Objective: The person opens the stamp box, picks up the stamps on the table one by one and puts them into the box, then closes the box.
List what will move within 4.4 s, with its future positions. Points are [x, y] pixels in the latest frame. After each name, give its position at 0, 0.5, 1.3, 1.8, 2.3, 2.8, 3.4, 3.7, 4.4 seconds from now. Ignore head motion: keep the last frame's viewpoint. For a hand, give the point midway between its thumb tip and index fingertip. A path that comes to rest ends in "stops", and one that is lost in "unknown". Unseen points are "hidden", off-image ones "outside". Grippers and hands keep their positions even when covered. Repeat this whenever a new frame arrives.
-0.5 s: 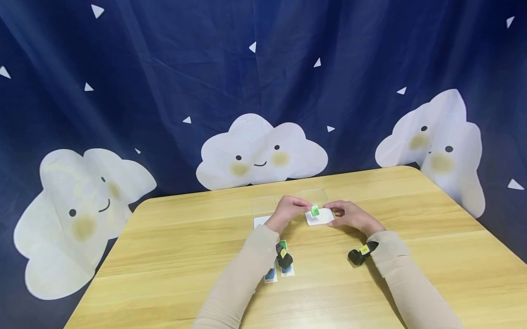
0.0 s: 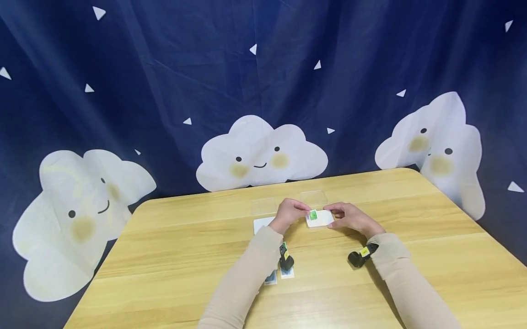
left hand: [309, 213] [308, 213] [309, 214] [308, 213] [306, 206] [300, 208] [289, 219] [285, 227] [279, 244]

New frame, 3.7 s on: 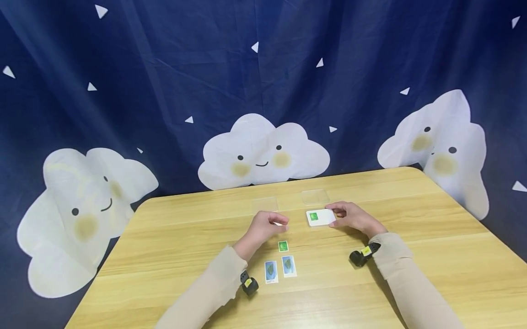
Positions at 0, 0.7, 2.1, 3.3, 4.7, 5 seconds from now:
small green stamp: [283, 246] [283, 246] [284, 246] [284, 247] [303, 225] [311, 220]
left hand: [287, 226] [281, 242] [281, 248] [281, 246] [301, 221] [309, 216]

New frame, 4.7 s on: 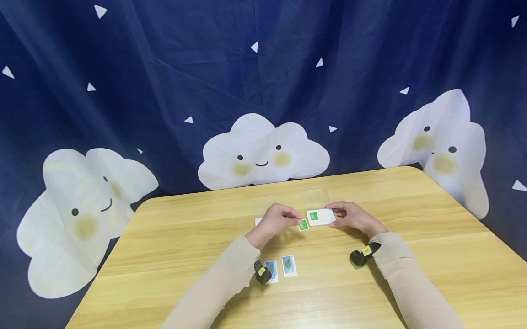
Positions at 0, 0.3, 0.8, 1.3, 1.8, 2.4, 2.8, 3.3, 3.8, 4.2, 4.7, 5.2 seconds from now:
small green stamp: [303, 225] [311, 220] [319, 215] [327, 215] stops
left hand: [301, 221] [308, 215] [317, 210] [325, 211] [325, 211] [323, 210] [322, 210] [321, 209] [318, 205] [310, 201] [290, 207] [279, 216]
right hand: [328, 216] [328, 216] [328, 216] [328, 217] [327, 217] [327, 217] [328, 217] [328, 217] [327, 217] [328, 215] [323, 212] [297, 217]

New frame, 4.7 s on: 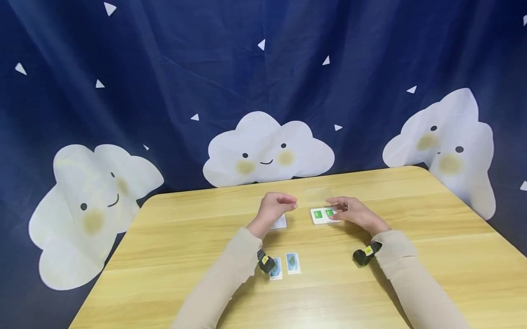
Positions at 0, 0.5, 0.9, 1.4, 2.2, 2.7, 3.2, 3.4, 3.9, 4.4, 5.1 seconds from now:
blue rectangular stamp: [277, 269] [277, 269] [277, 269] [277, 269] [277, 269] [277, 269] [274, 267] [275, 267] [273, 264] [272, 260] [273, 241]
left hand: [295, 205] [284, 214] [276, 230] [271, 245] [271, 264] [271, 267] [271, 267] [272, 267] [270, 263] [268, 254] [268, 235]
right hand: [328, 210] [302, 215] [285, 217] [280, 219] stops

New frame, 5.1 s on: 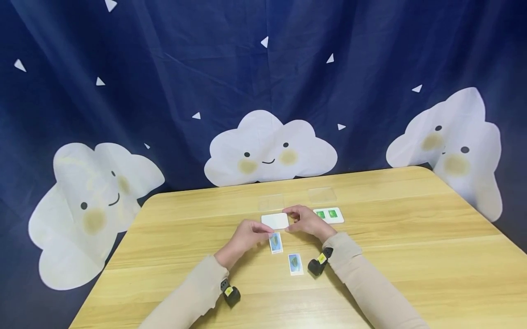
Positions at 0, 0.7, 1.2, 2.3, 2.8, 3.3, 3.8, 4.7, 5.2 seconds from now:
blue rectangular stamp: [276, 242] [275, 224] [277, 218] stops
left hand: [270, 235] [270, 218] [271, 211] [274, 212] [274, 213] [273, 213] [274, 213] [284, 240] [291, 256]

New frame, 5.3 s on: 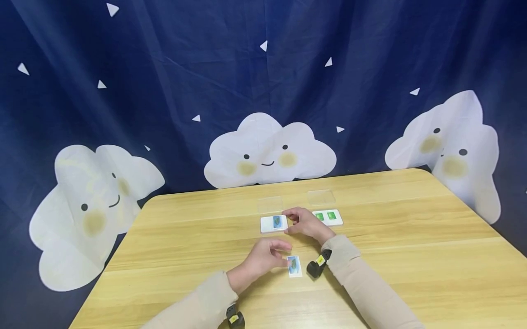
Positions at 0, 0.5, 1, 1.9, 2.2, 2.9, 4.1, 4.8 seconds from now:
blue rectangular stamp: [294, 266] [294, 266] [294, 265] [294, 266] [294, 266] [294, 268] [281, 249] [269, 233]
left hand: [290, 259] [290, 264] [291, 268] [291, 268] [291, 267] [289, 263] [276, 242] [264, 226]

